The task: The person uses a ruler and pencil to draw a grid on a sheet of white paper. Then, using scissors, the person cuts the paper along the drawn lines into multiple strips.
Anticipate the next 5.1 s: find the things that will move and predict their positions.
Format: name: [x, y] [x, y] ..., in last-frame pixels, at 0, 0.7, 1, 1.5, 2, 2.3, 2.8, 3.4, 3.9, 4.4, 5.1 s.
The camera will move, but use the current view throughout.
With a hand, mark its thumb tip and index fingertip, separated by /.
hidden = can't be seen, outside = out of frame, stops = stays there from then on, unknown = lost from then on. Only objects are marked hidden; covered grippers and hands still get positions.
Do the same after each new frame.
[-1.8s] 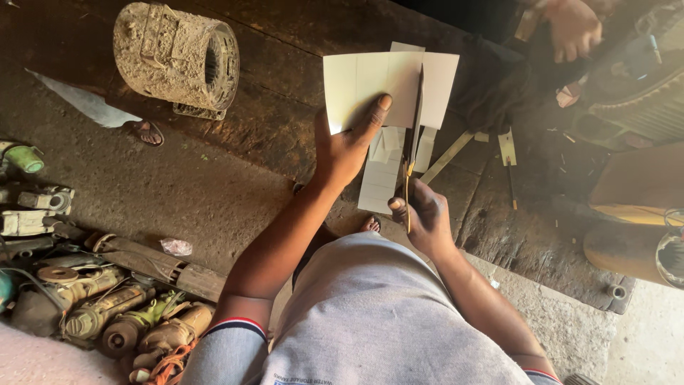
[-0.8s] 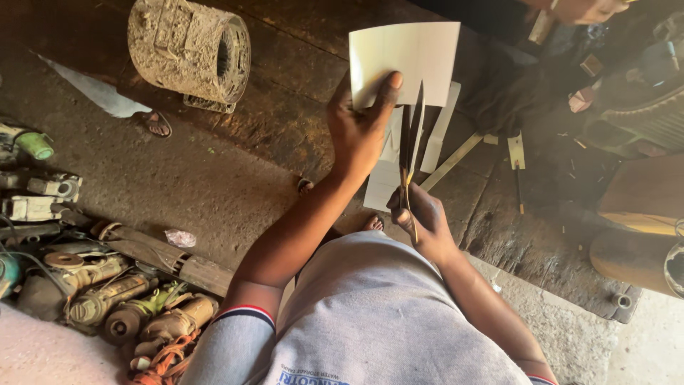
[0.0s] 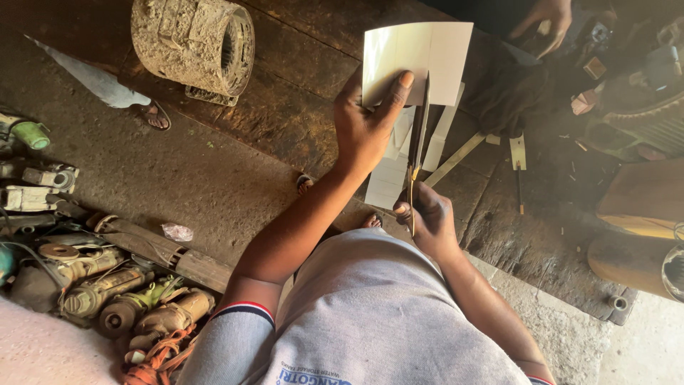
large scissors with brass handles: [416, 163] [433, 147] [436, 152] [416, 164] [417, 163] [418, 162] [428, 150] [445, 154] [426, 166] [416, 174] [416, 172]
short white lined paper piece: [416, 63] [429, 95] [409, 80] [434, 69] [438, 70] [439, 72] [439, 89] [400, 93] [419, 84] [434, 72] [432, 73]
left hand: [407, 81]/[401, 76] [425, 107]/[421, 96] [393, 82]/[400, 81] [414, 83]/[395, 37] [416, 86]/[397, 39] [415, 86]/[399, 44] [424, 101]/[411, 55] [400, 98]/[386, 64] [412, 75]/[407, 69] [426, 70]/[420, 56] [426, 71]/[420, 62]
right hand: [397, 206]/[396, 196] [408, 192]/[406, 185] [413, 187]/[409, 182] [400, 214]/[395, 202] [397, 210]/[395, 201] [394, 206]/[397, 201] [401, 193]/[402, 183] [422, 189]/[417, 187] [406, 211]/[408, 210] [399, 221]/[394, 207] [393, 218]/[395, 211]

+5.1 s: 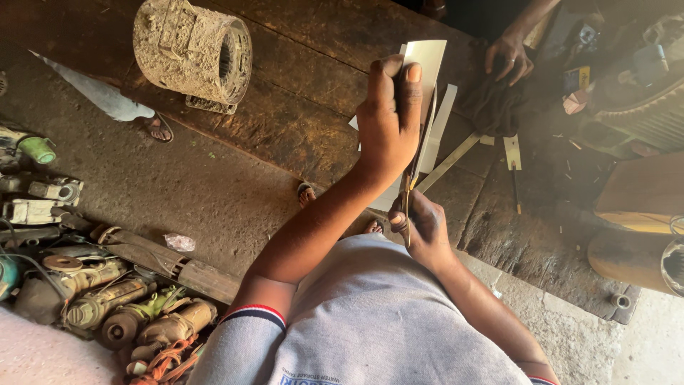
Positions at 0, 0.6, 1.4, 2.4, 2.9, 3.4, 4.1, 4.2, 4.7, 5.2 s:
large scissors with brass handles: [413, 174] [414, 176] [426, 167] [456, 173] [454, 194] [461, 183] [491, 128] [495, 128] [439, 196] [437, 198]
short white lined paper piece: [423, 77] [425, 77] [433, 101] [400, 114] [387, 129] hidden hidden hidden hidden hidden
long white lined paper strip: [389, 192] [389, 192] [389, 192] [389, 192] [391, 125] [382, 154] [406, 125] [408, 116] [390, 86] [380, 98]
left hand: [416, 75]/[410, 67] [417, 74]/[411, 66] [428, 96]/[422, 92] [391, 104]/[383, 104] [364, 188]/[354, 177] [358, 151]/[357, 147] [417, 158]/[420, 148] [422, 149]/[423, 136] [443, 127]/[440, 116] [442, 130]/[437, 121]
right hand: [391, 219]/[394, 213] [391, 220]/[396, 212] [402, 209]/[401, 199] [437, 205]/[432, 208] [441, 220]/[438, 225] [446, 214]/[443, 218] [446, 173]/[448, 165] [453, 170]/[456, 163] [418, 251]/[409, 233] [405, 239]/[411, 237]

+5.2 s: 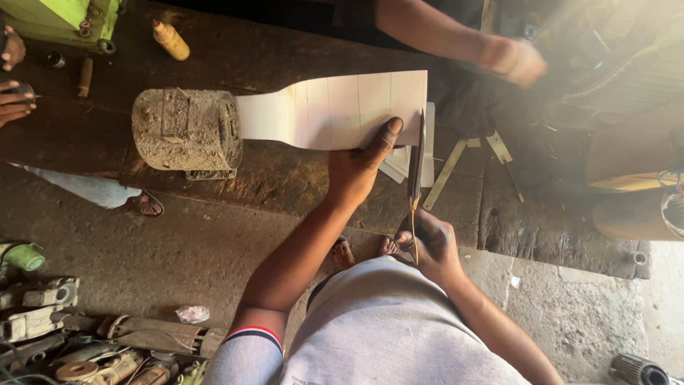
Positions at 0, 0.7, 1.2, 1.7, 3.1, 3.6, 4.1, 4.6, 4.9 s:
large scissors with brass handles: [415, 190] [446, 184] [445, 200] [425, 197] [442, 171] [415, 193] [410, 189] [419, 185] [419, 184]
long white lined paper strip: [321, 111] [411, 119] [383, 109] [365, 114] [372, 115] [334, 110] [333, 108] [340, 111] [352, 113]
left hand: [396, 128]/[391, 122] [402, 142]/[400, 127] [419, 136]/[416, 129] [415, 140]/[411, 139] [397, 150]/[395, 148] [391, 136]/[388, 136] [397, 133]/[397, 134] [404, 141]/[400, 145] [401, 145]/[399, 152]
right hand: [396, 235]/[402, 233] [418, 227]/[419, 225] [432, 247]/[417, 231] [407, 243]/[405, 236] [422, 213]/[416, 209] [412, 239]/[399, 229] [396, 232]/[394, 229] [399, 228]/[399, 224] [397, 224]/[398, 223]

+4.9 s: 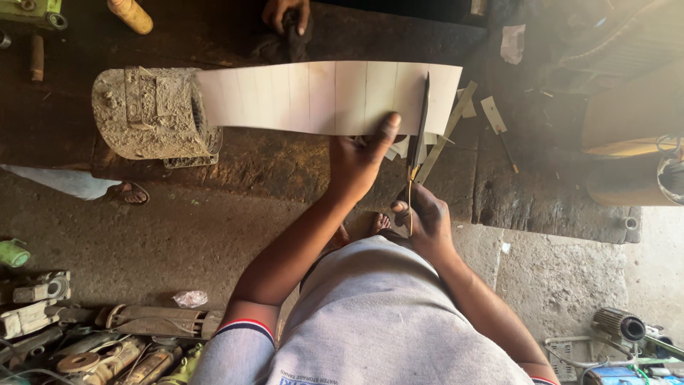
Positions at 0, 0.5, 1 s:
large scissors with brass handles: [415, 160] [425, 143] [409, 171]
long white lined paper strip: [326, 97] [293, 97] [264, 100]
left hand: [393, 121]/[391, 128] [375, 121]/[374, 120] [387, 110]/[384, 105]
right hand: [393, 204]/[394, 202] [404, 190]/[403, 190] [403, 218]/[392, 207]

